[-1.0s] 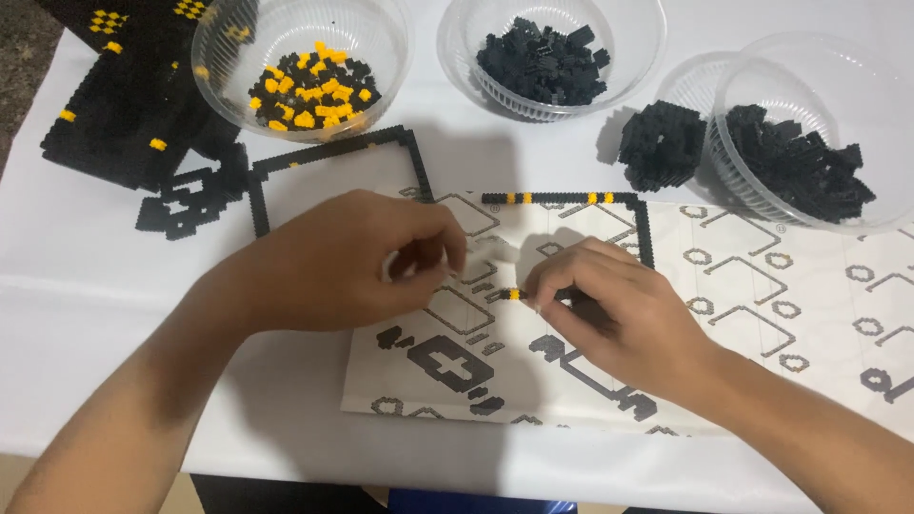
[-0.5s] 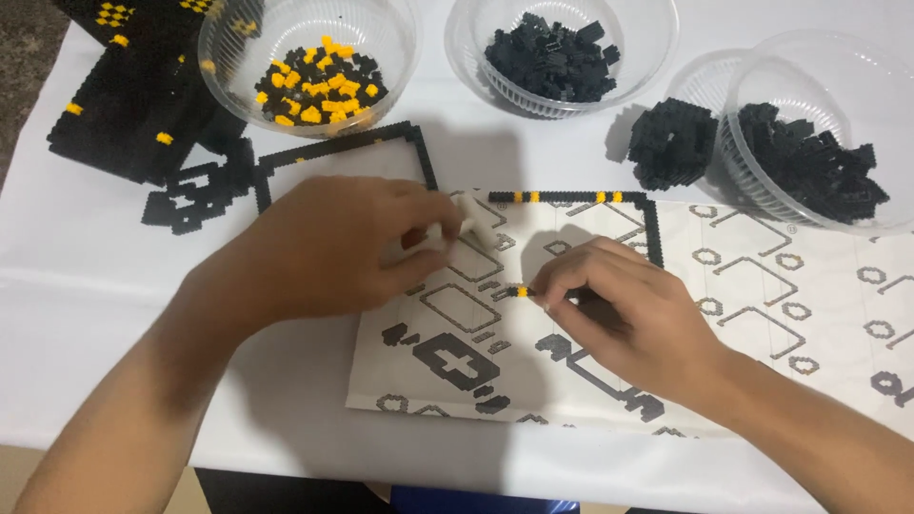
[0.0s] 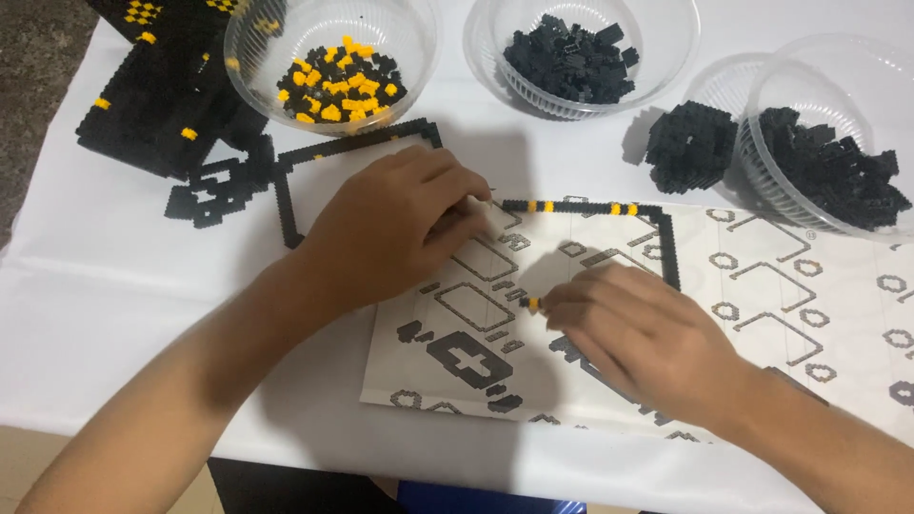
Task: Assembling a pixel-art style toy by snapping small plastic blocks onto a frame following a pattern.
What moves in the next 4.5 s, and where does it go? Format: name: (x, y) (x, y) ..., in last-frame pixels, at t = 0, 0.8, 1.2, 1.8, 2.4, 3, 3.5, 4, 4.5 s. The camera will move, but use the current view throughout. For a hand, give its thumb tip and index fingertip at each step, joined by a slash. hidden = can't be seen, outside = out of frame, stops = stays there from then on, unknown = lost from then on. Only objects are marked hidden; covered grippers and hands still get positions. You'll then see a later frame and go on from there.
small black block: hidden hidden hidden hidden hidden hidden hidden (705, 86) (663, 218)
left hand: (481, 218)/(480, 201) (523, 223)/(524, 215) (596, 150)/(584, 145) (567, 48)/(616, 48) (563, 55)/(607, 49) (566, 44)/(622, 40) (562, 52)/(600, 54) (676, 109)/(706, 86) (656, 216)/(685, 197)
right hand: (560, 333)/(555, 325) (594, 302)/(564, 305) (621, 235)/(612, 228) (620, 232)/(607, 232) (613, 232)/(603, 235) (614, 236)/(606, 237) (612, 239)/(607, 234) (663, 204)/(631, 202) (655, 233)/(641, 281)

